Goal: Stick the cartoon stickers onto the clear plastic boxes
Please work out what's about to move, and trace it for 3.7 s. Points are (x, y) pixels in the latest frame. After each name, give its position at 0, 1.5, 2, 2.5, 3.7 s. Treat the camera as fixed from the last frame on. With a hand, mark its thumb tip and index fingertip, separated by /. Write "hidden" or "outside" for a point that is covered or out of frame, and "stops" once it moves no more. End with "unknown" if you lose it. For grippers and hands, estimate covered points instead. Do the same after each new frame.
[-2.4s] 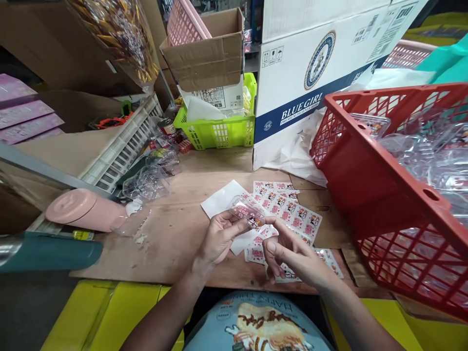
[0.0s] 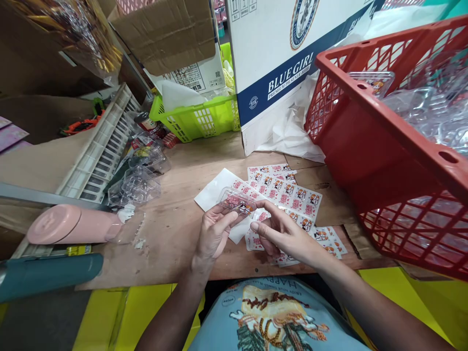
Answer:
white sticker backing sheet: (224, 196) (235, 205) (240, 217) (225, 200) (222, 182)
left hand: (239, 213)/(238, 200) (227, 190)/(220, 183) (217, 205)/(223, 195) (224, 197)/(220, 185) (241, 184)/(250, 187)
right hand: (251, 224)/(250, 214) (337, 239)/(364, 183) (232, 181)/(235, 173) (230, 198)/(229, 196) (251, 200)/(246, 185)

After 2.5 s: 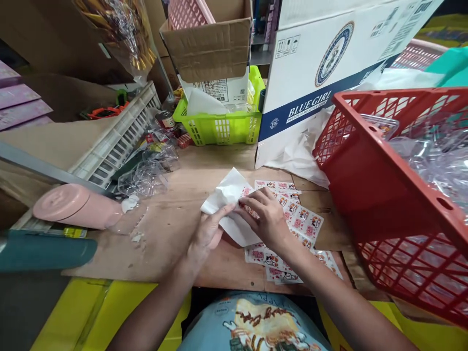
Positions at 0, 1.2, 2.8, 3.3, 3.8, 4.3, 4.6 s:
white sticker backing sheet: (233, 207) (235, 189) (232, 163) stops
clear plastic box: hidden hidden (192, 161) (191, 201) (236, 210) (250, 213) (249, 213)
cartoon sticker: hidden (257, 188) (224, 175) (263, 148) (266, 179) (252, 218) (251, 216)
left hand: (234, 204)/(230, 191) (256, 195)/(263, 199) (203, 167)/(197, 150) (209, 198)/(204, 186) (236, 211)/(242, 203) (255, 225)/(254, 216) (256, 226)/(256, 216)
right hand: (241, 206)/(239, 204) (262, 211)/(260, 196) (227, 202)/(229, 176) (236, 216)/(264, 163) (273, 242)/(270, 184) (286, 254)/(262, 220) (277, 246)/(260, 218)

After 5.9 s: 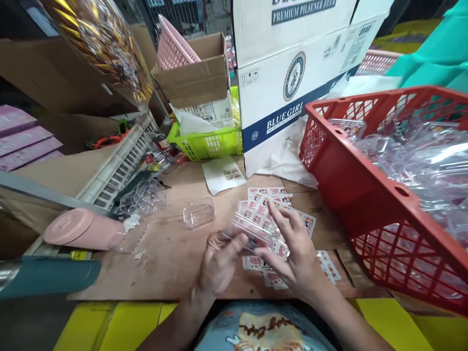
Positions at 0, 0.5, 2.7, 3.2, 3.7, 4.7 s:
white sticker backing sheet: (223, 175) (223, 175) (272, 176) (262, 179) stops
clear plastic box: (198, 213) (198, 213) (198, 213) (198, 213) (205, 213) (250, 223)
cartoon sticker: hidden hidden (337, 165) (259, 200) (249, 214) (251, 224)
right hand: (255, 247)/(262, 208) (285, 220)/(298, 182) (354, 184)/(351, 177) (278, 208)/(272, 199) (261, 221)/(258, 219) (258, 231)/(259, 233)

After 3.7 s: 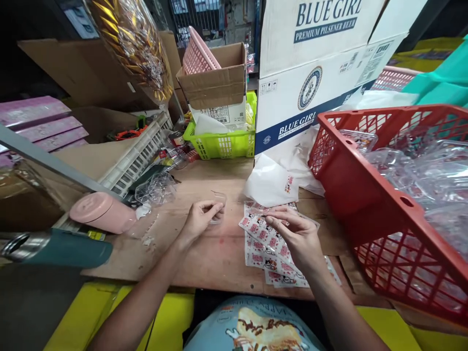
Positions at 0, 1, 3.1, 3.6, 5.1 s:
white sticker backing sheet: (271, 182) (271, 182) (280, 182) (274, 219) (245, 237)
clear plastic box: (214, 208) (259, 218) hidden hidden hidden
cartoon sticker: (257, 212) (257, 222) hidden hidden hidden
left hand: (223, 205)/(222, 210) (258, 230)/(259, 220) (274, 189)/(261, 175) (251, 205)/(247, 186) (250, 216)/(253, 212)
right hand: (267, 219)/(265, 217) (264, 228)/(265, 231) unknown

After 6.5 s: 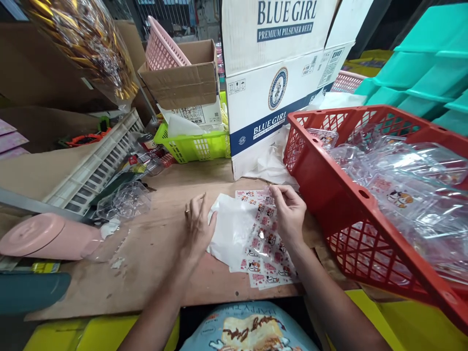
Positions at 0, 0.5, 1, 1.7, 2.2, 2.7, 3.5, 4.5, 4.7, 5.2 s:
clear plastic box: hidden hidden hidden (181, 212) (168, 230) (205, 227) (211, 224) (213, 229) (214, 231) (212, 242)
cartoon sticker: hidden (232, 207) (216, 185) (197, 159) (180, 162) (210, 225) (212, 224) (215, 229) (216, 229) (213, 246)
left hand: (221, 210)/(217, 198) (219, 205)/(237, 206) (138, 198)/(128, 180) (174, 216)/(183, 215) (165, 230)/(170, 219) (212, 235)/(212, 222) (216, 233)/(215, 222) (207, 226)/(215, 226) (209, 229)/(216, 228) (208, 241)/(215, 238)
right hand: (272, 189)/(269, 192) (247, 217)/(249, 198) unknown

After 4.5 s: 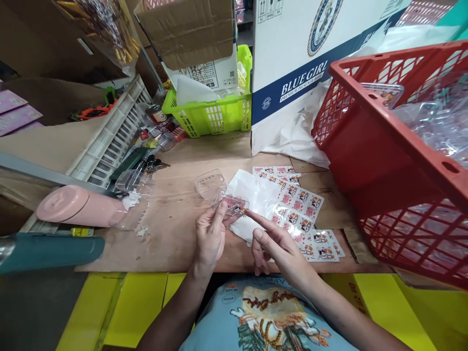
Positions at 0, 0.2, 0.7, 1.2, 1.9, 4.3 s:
white sticker backing sheet: (253, 200) (253, 200) (253, 200) (247, 202) (267, 229) hidden
clear plastic box: (232, 207) (233, 208) (233, 220) hidden hidden hidden
cartoon sticker: (234, 207) (235, 207) (233, 224) hidden hidden hidden
left hand: (226, 204)/(235, 204) (228, 206)/(235, 206) (229, 219)/(235, 217) (251, 181)/(253, 168) (259, 200)/(261, 184) outside
right hand: (254, 230)/(244, 211) (248, 238)/(249, 210) (252, 238)/(258, 198) unknown

